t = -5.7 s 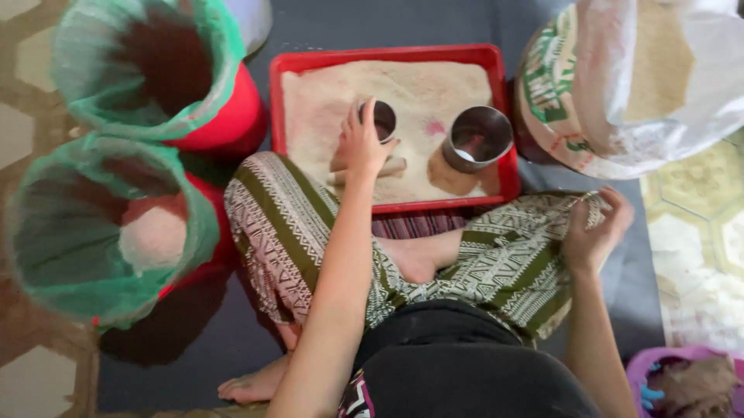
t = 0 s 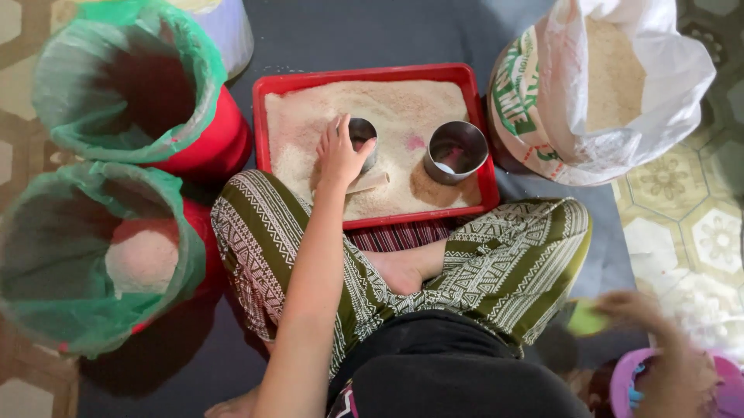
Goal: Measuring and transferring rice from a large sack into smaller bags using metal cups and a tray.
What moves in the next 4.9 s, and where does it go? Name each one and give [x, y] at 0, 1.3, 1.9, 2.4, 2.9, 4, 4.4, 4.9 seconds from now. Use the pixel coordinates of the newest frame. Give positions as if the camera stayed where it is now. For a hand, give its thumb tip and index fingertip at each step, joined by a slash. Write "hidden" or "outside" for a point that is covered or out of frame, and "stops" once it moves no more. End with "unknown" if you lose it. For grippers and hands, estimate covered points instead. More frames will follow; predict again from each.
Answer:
small steel cup: [359, 138] [306, 129] [293, 113] [339, 134] [336, 110] [361, 127] stops
large steel cup: [455, 152] [416, 150] [439, 90] [397, 126] [423, 135] [421, 89] [418, 85] [418, 81]
left hand: [375, 140]/[347, 114] [301, 119]/[297, 126] [306, 111]/[300, 116] [350, 127]/[338, 122] [348, 111]/[336, 106] [374, 149]/[371, 142] [354, 136]/[350, 120] [340, 140]/[332, 130]
right hand: [666, 357]/[651, 333] [422, 144]/[428, 122] [409, 108]/[445, 77] [370, 140]/[406, 117] [440, 118]/[459, 124] [397, 105]/[441, 72] [393, 110]/[436, 72] [390, 113]/[432, 71]

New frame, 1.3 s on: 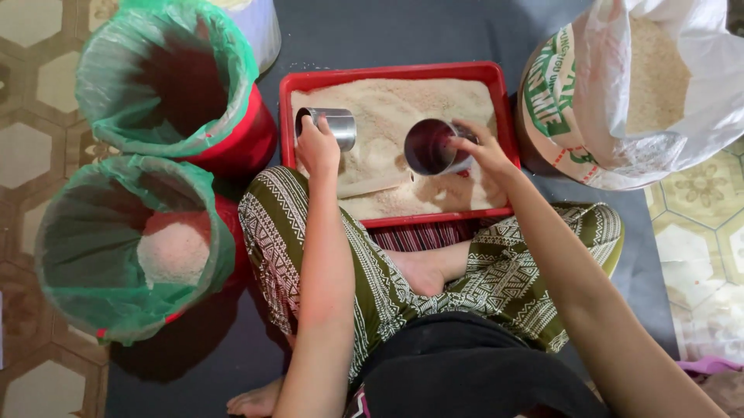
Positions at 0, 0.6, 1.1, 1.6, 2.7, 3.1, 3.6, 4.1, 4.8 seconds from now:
small steel cup: [328, 128] [315, 112] [359, 132] [358, 108] [382, 125] stops
large steel cup: [437, 147] [461, 86] [418, 123] [443, 132] [444, 85] [441, 82] [442, 78] [445, 74] [442, 69]
left hand: [322, 117]/[317, 124] [327, 109]/[321, 114] [370, 125]/[358, 120] [368, 108]/[356, 104] [394, 147]/[391, 140] [374, 134]/[370, 117] [360, 138]/[353, 128] [359, 141]/[351, 129] [362, 145]/[352, 134]
right hand: [443, 141]/[450, 119] [430, 105]/[468, 72] [390, 138]/[427, 114] [462, 115]/[481, 120] [419, 102]/[466, 67] [416, 108]/[460, 68] [412, 111]/[456, 67] stops

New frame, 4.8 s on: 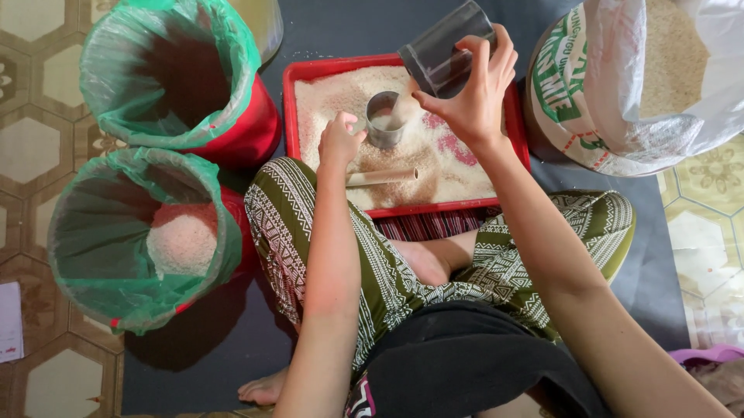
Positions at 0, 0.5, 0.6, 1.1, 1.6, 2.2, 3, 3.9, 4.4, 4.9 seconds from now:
large steel cup: [448, 52] [426, 63] [423, 65] [475, 112] [445, 152] [433, 95] [416, 88] [403, 83] [456, 116] [478, 149]
short beige tube: [381, 176] [381, 176] [381, 176] [391, 174] [387, 131] [361, 101] [362, 101] [360, 95] [381, 100] [404, 130]
left hand: [364, 133]/[355, 122] [366, 136]/[356, 123] [366, 138]/[355, 124] [382, 173]/[379, 166] [387, 151]/[379, 137] [365, 123]/[356, 106] [364, 118]/[355, 104] [362, 114]/[352, 101] [379, 111]/[372, 95] [427, 137]/[425, 126]
right hand: [417, 93]/[459, 46] [400, 103]/[436, 59] [398, 106]/[432, 61] [443, 145]/[482, 111] [419, 171]/[458, 148] [413, 123]/[456, 82] [400, 131]/[428, 85] [409, 133]/[413, 79] [437, 160]/[470, 115] [488, 157]/[522, 145]

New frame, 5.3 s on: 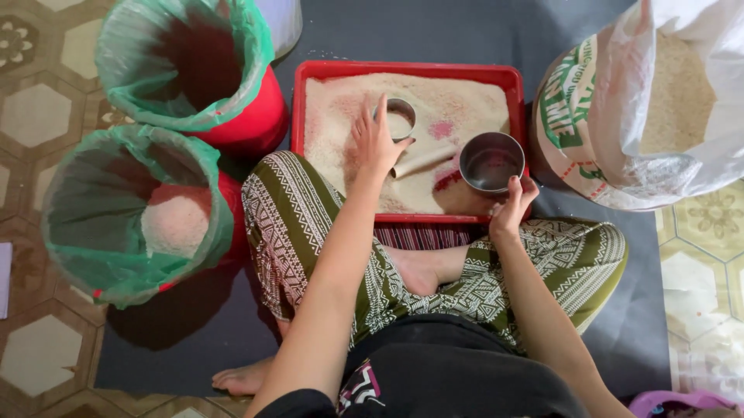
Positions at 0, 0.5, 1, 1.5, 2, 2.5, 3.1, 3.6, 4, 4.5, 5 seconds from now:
small steel cup: [395, 121] [349, 112] [56, 197] [36, 227] [12, 252] [28, 242] [31, 238] [24, 243] [38, 233] [28, 236] [29, 233]
left hand: [414, 141]/[384, 91] [409, 112]/[353, 81] [212, 122]/[147, 132] [137, 175]/[134, 168] [133, 182]/[116, 176] [135, 185]/[126, 173] [128, 186]/[115, 172] [129, 187]/[112, 175] [130, 190]/[126, 180] [129, 193]/[131, 173] [133, 194]/[136, 172]
right hand: [519, 175]/[529, 176] [511, 173]/[526, 172] [501, 187]/[512, 177] [508, 181]/[516, 169] stops

